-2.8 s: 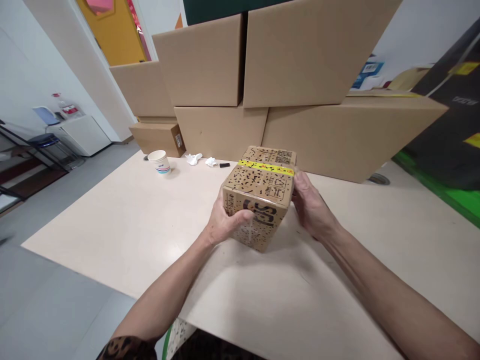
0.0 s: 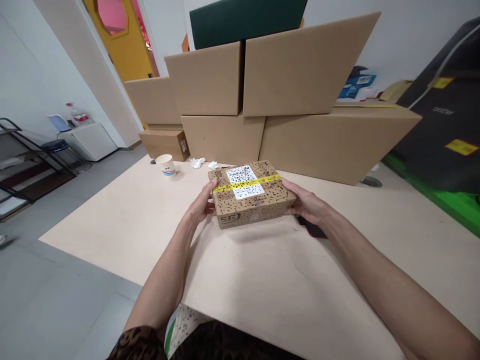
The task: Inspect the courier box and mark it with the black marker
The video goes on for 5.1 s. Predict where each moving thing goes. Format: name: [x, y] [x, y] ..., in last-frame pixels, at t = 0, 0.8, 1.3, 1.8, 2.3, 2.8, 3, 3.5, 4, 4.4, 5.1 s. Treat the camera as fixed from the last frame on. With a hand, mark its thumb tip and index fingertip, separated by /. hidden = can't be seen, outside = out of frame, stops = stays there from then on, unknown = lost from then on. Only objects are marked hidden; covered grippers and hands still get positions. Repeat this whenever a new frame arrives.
black marker: hidden [295, 204] [311, 189] [324, 178] [281, 183] [268, 183] [270, 184] [277, 182] [282, 182] [289, 178] [292, 179]
right hand: [278, 180]/[271, 188] [298, 210]/[300, 211] [308, 197]/[303, 192] [322, 170]/[333, 176] [282, 169]/[278, 182] [250, 179]/[261, 192] [245, 186]/[258, 199] [255, 183]/[265, 196] [260, 182]/[271, 195] [265, 180]/[277, 194] [269, 179]/[279, 192]

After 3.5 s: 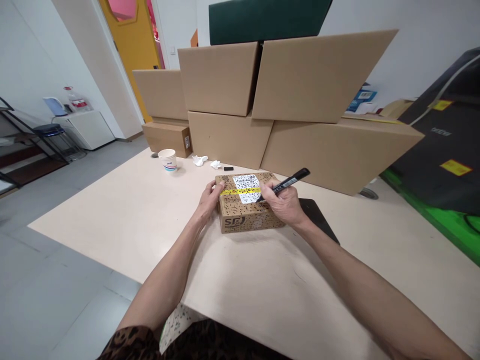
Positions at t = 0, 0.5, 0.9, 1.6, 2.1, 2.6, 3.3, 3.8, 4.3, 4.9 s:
speckled cardboard courier box with yellow tape: [251, 202] [252, 202] [252, 202] [254, 200] [254, 201] [255, 200] [255, 201] [259, 209] [281, 231] [281, 231]
black marker: [283, 185] [288, 185] [295, 182] [300, 183] [300, 182] [325, 183] [292, 254] stops
black smartphone with red edge: [318, 219] [318, 219] [318, 219] [318, 219] [318, 219] [318, 219] [318, 219] [316, 220] [359, 226] [408, 310]
left hand: [226, 180]/[222, 181] [227, 180]/[223, 180] [227, 180]/[223, 180] [224, 180]/[221, 180] [225, 180]/[221, 180] [225, 180]/[222, 179] [224, 179]/[221, 180] [231, 181]/[230, 181] [207, 180]/[204, 171] [282, 244]/[258, 204]
right hand: [260, 184]/[269, 198] [265, 184]/[275, 198] [271, 182]/[281, 197] [275, 181]/[282, 195] [272, 180]/[281, 195] [293, 175]/[295, 190] [294, 228]/[287, 222] [300, 221]/[326, 207] [335, 206]/[338, 213] [299, 227]/[289, 199]

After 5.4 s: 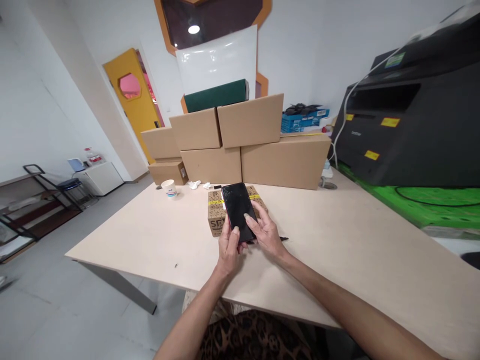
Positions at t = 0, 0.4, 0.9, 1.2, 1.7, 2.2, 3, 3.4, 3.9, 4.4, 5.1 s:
speckled cardboard courier box with yellow tape: [225, 211] [225, 211] [225, 211] [225, 211] [225, 211] [225, 211] [225, 211] [225, 211] [225, 211] [234, 208] [230, 212]
black marker: [281, 239] [281, 239] [281, 239] [269, 240] [268, 240] [267, 239] [269, 239] [306, 216] [278, 210] hidden hidden
black smartphone with red edge: [240, 212] [241, 211] [277, 192] [290, 202] [286, 207] [287, 209] [290, 211] stops
left hand: [239, 226]/[228, 211] [238, 227]/[230, 210] [249, 234]/[249, 230] [258, 246]/[260, 235] [254, 244]/[255, 241] [254, 244]/[254, 241] [255, 243]/[256, 241] [255, 238]/[255, 225] [245, 233]/[245, 221] unknown
right hand: [245, 216]/[246, 202] [246, 217]/[249, 199] [278, 196]/[286, 189] [287, 201]/[295, 196] [283, 206]/[292, 202] [288, 212]/[293, 209] [281, 244]/[278, 241] [302, 221]/[306, 223] [279, 211]/[283, 216] [264, 214]/[260, 199] [269, 220]/[263, 215]

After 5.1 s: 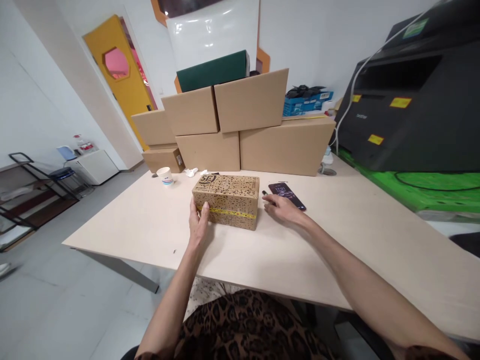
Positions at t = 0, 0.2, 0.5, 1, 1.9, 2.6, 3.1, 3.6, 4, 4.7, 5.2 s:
speckled cardboard courier box with yellow tape: [227, 200] [227, 201] [237, 194] [232, 192] [238, 176] [244, 178] [251, 201] [233, 199] [243, 197] [254, 200] [250, 203]
right hand: [267, 208]/[260, 203] [263, 213]/[253, 200] [265, 199]/[259, 190] [255, 205]/[256, 196] [250, 207]/[245, 193] [270, 189]/[266, 175] [273, 189]/[268, 184] [264, 207]/[260, 181] [254, 222]/[268, 181] [264, 225]/[281, 171] [262, 232]/[280, 174]

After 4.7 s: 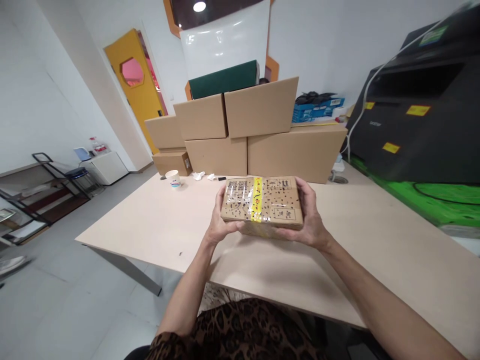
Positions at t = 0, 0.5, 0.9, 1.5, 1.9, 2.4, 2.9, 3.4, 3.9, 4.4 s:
speckled cardboard courier box with yellow tape: [262, 205] [258, 207] [259, 207] [265, 205] [274, 212] [262, 188] [248, 190] [257, 196] [264, 192] [265, 206]
left hand: [242, 224]/[228, 182] [241, 223]/[224, 181] [241, 214]/[226, 180] [252, 234]/[247, 176] [253, 215]/[240, 181] [239, 198]/[233, 181] [221, 197]/[225, 183] [236, 209]/[231, 192] [252, 224]/[256, 206] [228, 199]/[215, 188]
right hand: [272, 230]/[291, 176] [269, 237]/[290, 179] [268, 238]/[289, 180] [271, 234]/[292, 175] [298, 199]/[301, 171] [283, 192]/[276, 190] [287, 195]/[268, 186] [281, 192]/[274, 184] [305, 184]/[283, 186] [288, 197]/[288, 197]

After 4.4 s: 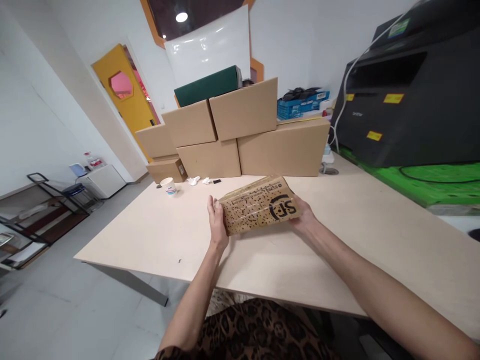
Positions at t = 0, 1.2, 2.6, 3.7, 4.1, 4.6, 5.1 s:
speckled cardboard courier box with yellow tape: [259, 205] [244, 200] [246, 205] [242, 208] [242, 208] [239, 208] [238, 206]
black marker: hidden hidden hidden hidden [310, 163] [271, 200] [269, 191]
left hand: [221, 203]/[210, 193] [223, 204]/[204, 187] [232, 235]/[205, 194] [230, 237]/[201, 202] stops
right hand: [282, 194]/[281, 194] [273, 196]/[267, 202] [270, 195]/[264, 199] [270, 205]/[272, 198] [288, 162]/[292, 170] [244, 199]/[251, 204] [244, 191]/[252, 199]

